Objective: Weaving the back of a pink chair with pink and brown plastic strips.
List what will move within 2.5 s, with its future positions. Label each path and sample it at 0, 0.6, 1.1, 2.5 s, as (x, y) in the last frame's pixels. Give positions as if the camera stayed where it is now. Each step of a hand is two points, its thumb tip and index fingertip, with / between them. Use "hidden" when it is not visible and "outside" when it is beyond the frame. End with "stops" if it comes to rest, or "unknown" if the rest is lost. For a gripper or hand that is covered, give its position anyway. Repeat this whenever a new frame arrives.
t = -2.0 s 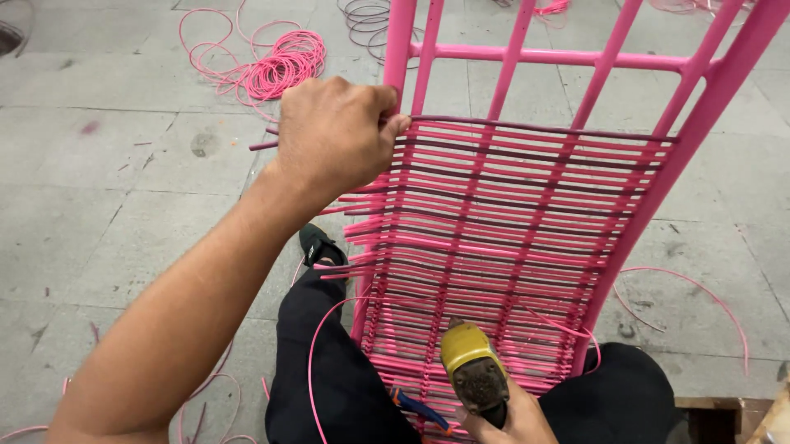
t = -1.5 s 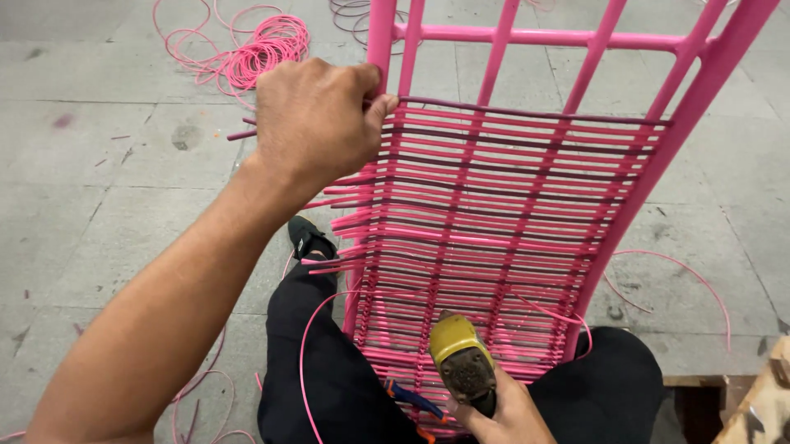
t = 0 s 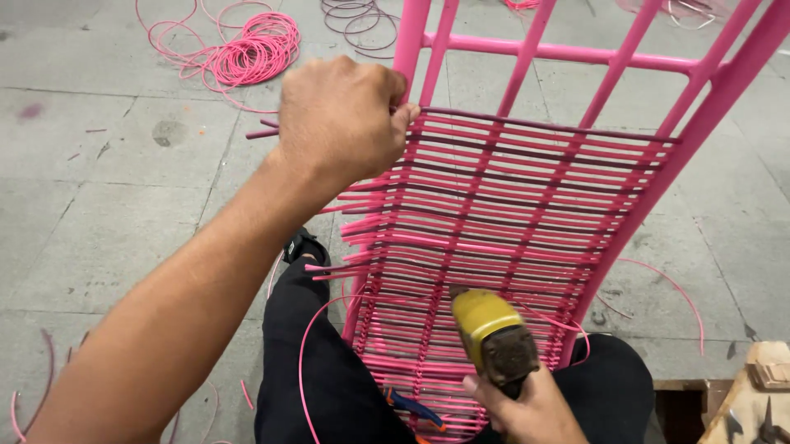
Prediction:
yellow pneumatic staple gun: (495, 340) (502, 218) (483, 206) (480, 187)
left hand: (411, 109)/(391, 109) (397, 113)/(374, 106) (386, 116)/(385, 111) (411, 102)/(402, 82)
right hand: (467, 382)/(473, 348) (448, 265)/(450, 261) (433, 251)/(437, 218) (417, 236)/(413, 255)

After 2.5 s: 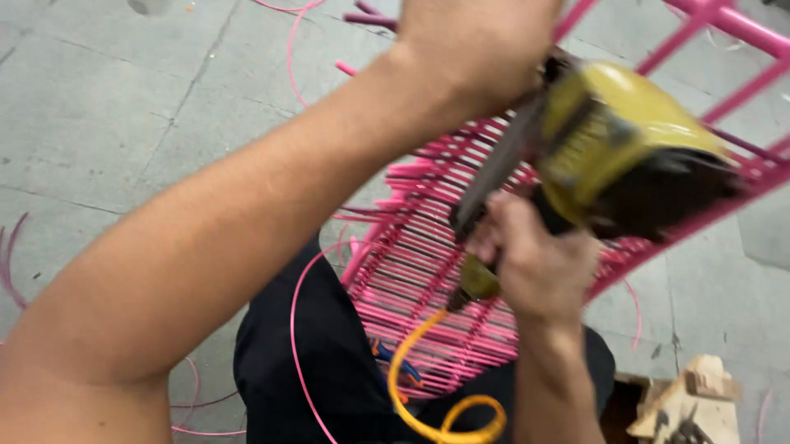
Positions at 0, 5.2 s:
yellow pneumatic staple gun: (599, 160) (498, 379)
pink chair with woven back: (506, 148) (587, 153)
left hand: (542, 42)/(540, 14) (454, 396)/(457, 390)
right hand: (500, 198)/(492, 217) (638, 188)/(721, 149)

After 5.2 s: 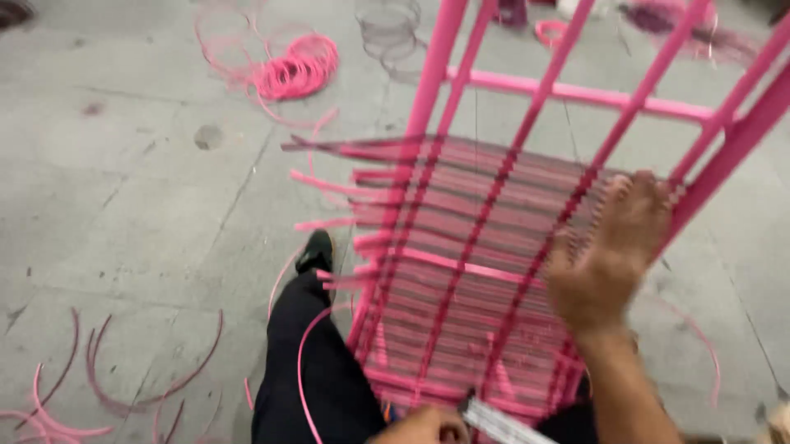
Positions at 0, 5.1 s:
pink chair with woven back: (506, 203) (557, 195)
right hand: (558, 226)/(608, 185) (506, 364)/(493, 357)

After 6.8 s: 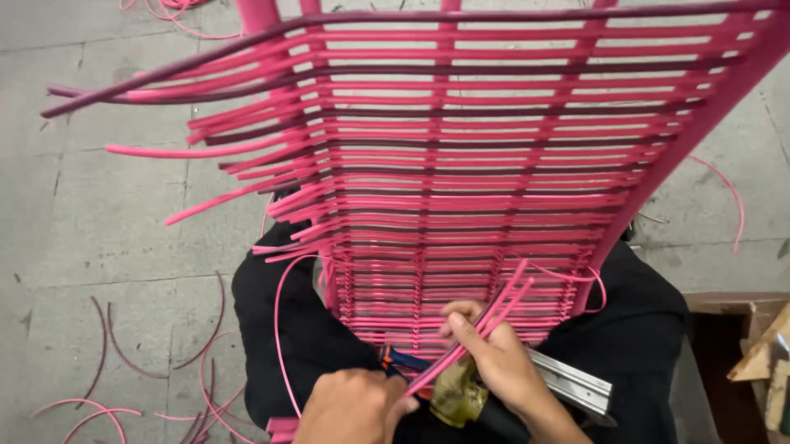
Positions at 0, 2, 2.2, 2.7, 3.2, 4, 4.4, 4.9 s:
pink plastic strip: hidden (652, 234) (597, 233) (504, 178) (469, 297) (523, 181) hidden hidden
brown plastic strip: hidden hidden hidden hidden hidden hidden (639, 211) (585, 214)
left hand: (413, 407)/(390, 401) (376, 317)/(379, 315) (448, 373)/(450, 361) (723, 301)/(764, 269) outside (740, 298)/(758, 252) unknown
right hand: (464, 313)/(449, 316) outside outside (711, 238)/(680, 212) (661, 292)/(662, 271) (668, 235)/(673, 220) (682, 223)/(698, 205) (677, 234)/(689, 218)

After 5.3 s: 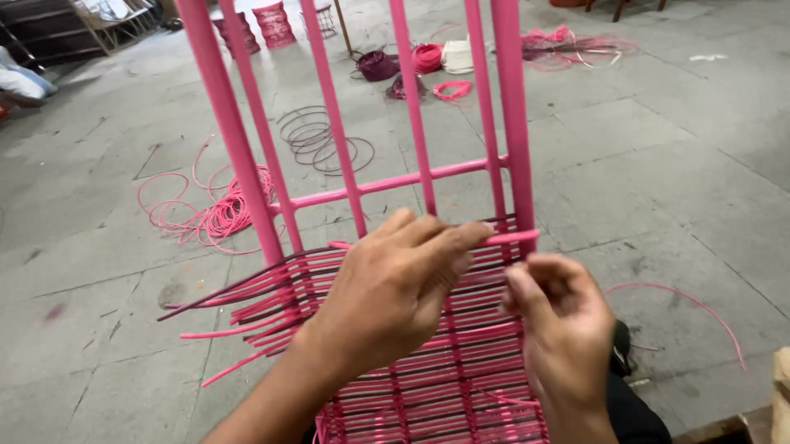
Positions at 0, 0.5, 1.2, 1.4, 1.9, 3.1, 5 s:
pink plastic strip: (494, 239) (375, 254) (367, 249) (370, 252) (381, 247) (366, 239) (376, 229)
brown plastic strip: (481, 296) (480, 268) (478, 268) (480, 269) hidden hidden hidden
left hand: (459, 263)/(480, 228) (472, 258)/(478, 246) (472, 258)/(479, 246) (471, 263)/(486, 245) (486, 229)/(485, 227) (476, 213)/(473, 220) (479, 212)/(470, 218)
right hand: (523, 278)/(530, 264) (520, 255)/(523, 240) (523, 249)/(541, 221) (524, 247)/(547, 223) (518, 233)/(537, 217) (496, 215)/(515, 198) (646, 388)/(566, 345)

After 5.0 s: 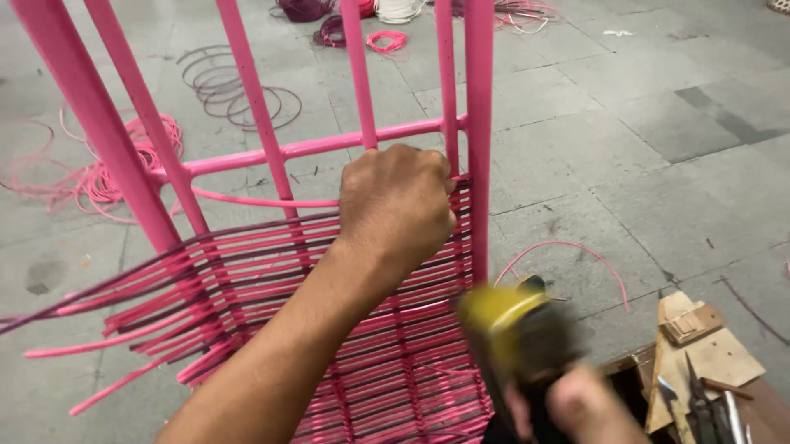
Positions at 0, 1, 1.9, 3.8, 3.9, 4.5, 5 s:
yellow pneumatic staple gun: (518, 345) (559, 258) (533, 299) hidden hidden hidden (483, 305)
pink plastic strip: (323, 203) (328, 203) (323, 208) (388, 192) (386, 191) (388, 189) (383, 195)
left hand: (445, 188)/(434, 195) (434, 186)/(428, 187) (436, 185)/(438, 188) (343, 218)/(346, 213) (344, 224)/(343, 218) (345, 221)/(342, 227) (357, 219)/(349, 218)
right hand: (602, 372)/(519, 327) (649, 307)/(536, 256) (564, 400)/(506, 298) unknown

